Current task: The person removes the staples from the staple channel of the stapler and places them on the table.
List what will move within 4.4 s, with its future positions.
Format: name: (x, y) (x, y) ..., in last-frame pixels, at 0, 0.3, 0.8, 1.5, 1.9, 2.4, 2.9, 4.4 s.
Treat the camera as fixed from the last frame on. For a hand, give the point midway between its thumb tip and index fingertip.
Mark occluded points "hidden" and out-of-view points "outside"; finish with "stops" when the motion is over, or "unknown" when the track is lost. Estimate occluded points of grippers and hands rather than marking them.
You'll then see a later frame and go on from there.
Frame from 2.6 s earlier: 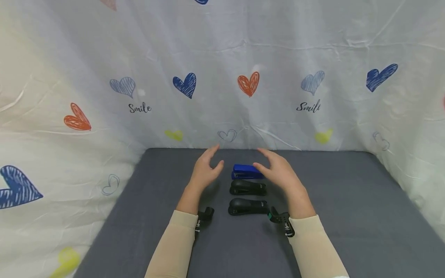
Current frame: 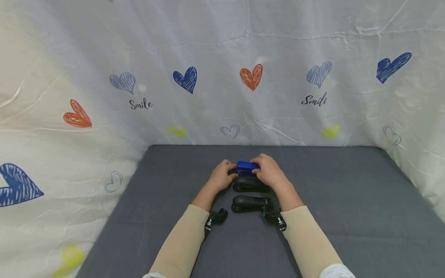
blue stapler: (248, 168) (252, 171) (255, 171) (259, 171) stops
right hand: (250, 166) (257, 162) (263, 159) (272, 161) (279, 164) (283, 168) (284, 170) (267, 156)

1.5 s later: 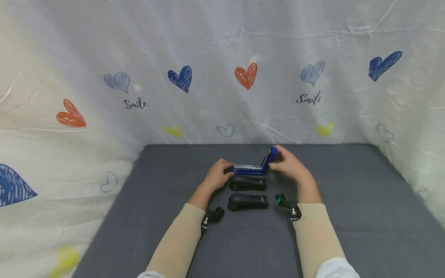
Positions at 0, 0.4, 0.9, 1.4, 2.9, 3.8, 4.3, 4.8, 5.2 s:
right hand: (268, 159) (274, 162) (279, 166) (280, 168) (263, 155) (251, 168) (250, 168) (249, 165) (246, 164)

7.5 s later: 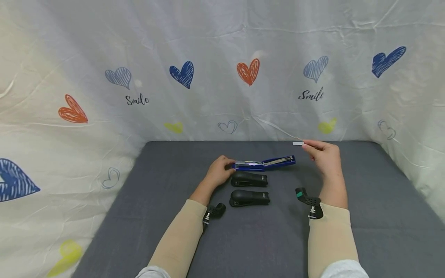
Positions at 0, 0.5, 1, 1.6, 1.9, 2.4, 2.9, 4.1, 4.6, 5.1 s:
blue stapler: (260, 166) (261, 166) (261, 167) (261, 167) (261, 166) (261, 166) (262, 167) (252, 168) (277, 162) (277, 161)
silver staple strip: (298, 144) (313, 150) (307, 161) (301, 166) stops
right hand: (302, 142) (316, 149) (312, 160) (306, 165) (306, 166) (308, 153) (295, 137) (246, 153) (243, 165) (242, 163)

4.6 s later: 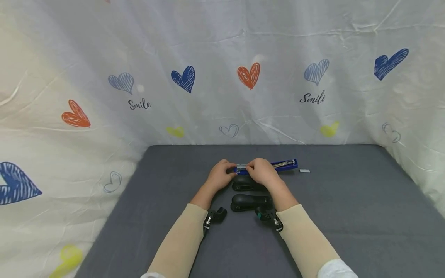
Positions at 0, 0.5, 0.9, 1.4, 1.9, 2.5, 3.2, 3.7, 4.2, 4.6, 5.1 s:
blue stapler: (280, 166) (279, 165) (278, 165) (278, 165) (278, 165) (261, 170) stops
silver staple strip: (242, 166) (241, 166) (240, 165) (238, 166) (239, 159) (248, 148) (271, 142) (291, 140) (308, 142) (319, 148) (324, 158)
right hand: (245, 168) (244, 166) (241, 163) (239, 162) (241, 158) (252, 148) (275, 142) (295, 140) (313, 141) (324, 147) (331, 157)

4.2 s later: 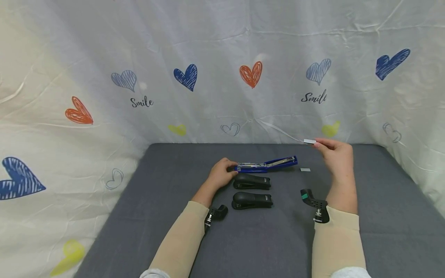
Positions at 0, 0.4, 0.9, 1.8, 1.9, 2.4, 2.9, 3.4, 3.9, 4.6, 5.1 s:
blue stapler: (263, 168) (263, 168) (264, 168) (264, 168) (264, 168) (264, 168) (264, 168) (264, 168) (263, 168) (276, 165) (276, 165)
black stapler: (252, 182) (252, 182) (252, 182) (252, 182) (252, 182) (252, 182) (252, 182) (252, 182) (252, 182) (252, 182) (241, 181)
silver staple strip: (309, 141) (320, 147) (325, 157) (322, 170) stops
right hand: (314, 140) (325, 147) (332, 156) (327, 169) (327, 169) (325, 160) (315, 147) (294, 142) (263, 150) (238, 178) (238, 178)

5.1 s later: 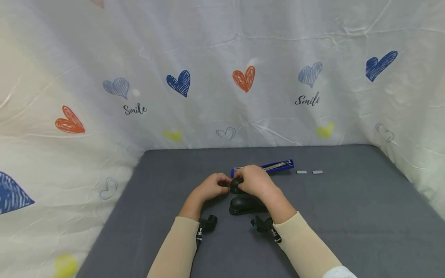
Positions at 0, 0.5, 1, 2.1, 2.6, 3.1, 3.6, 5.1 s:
black stapler: (236, 186) (239, 184) (242, 184) (254, 187) (257, 187) (261, 187) stops
right hand: (234, 183) (233, 184) (236, 178) (259, 170) (270, 171) (285, 174) (291, 179) (267, 169)

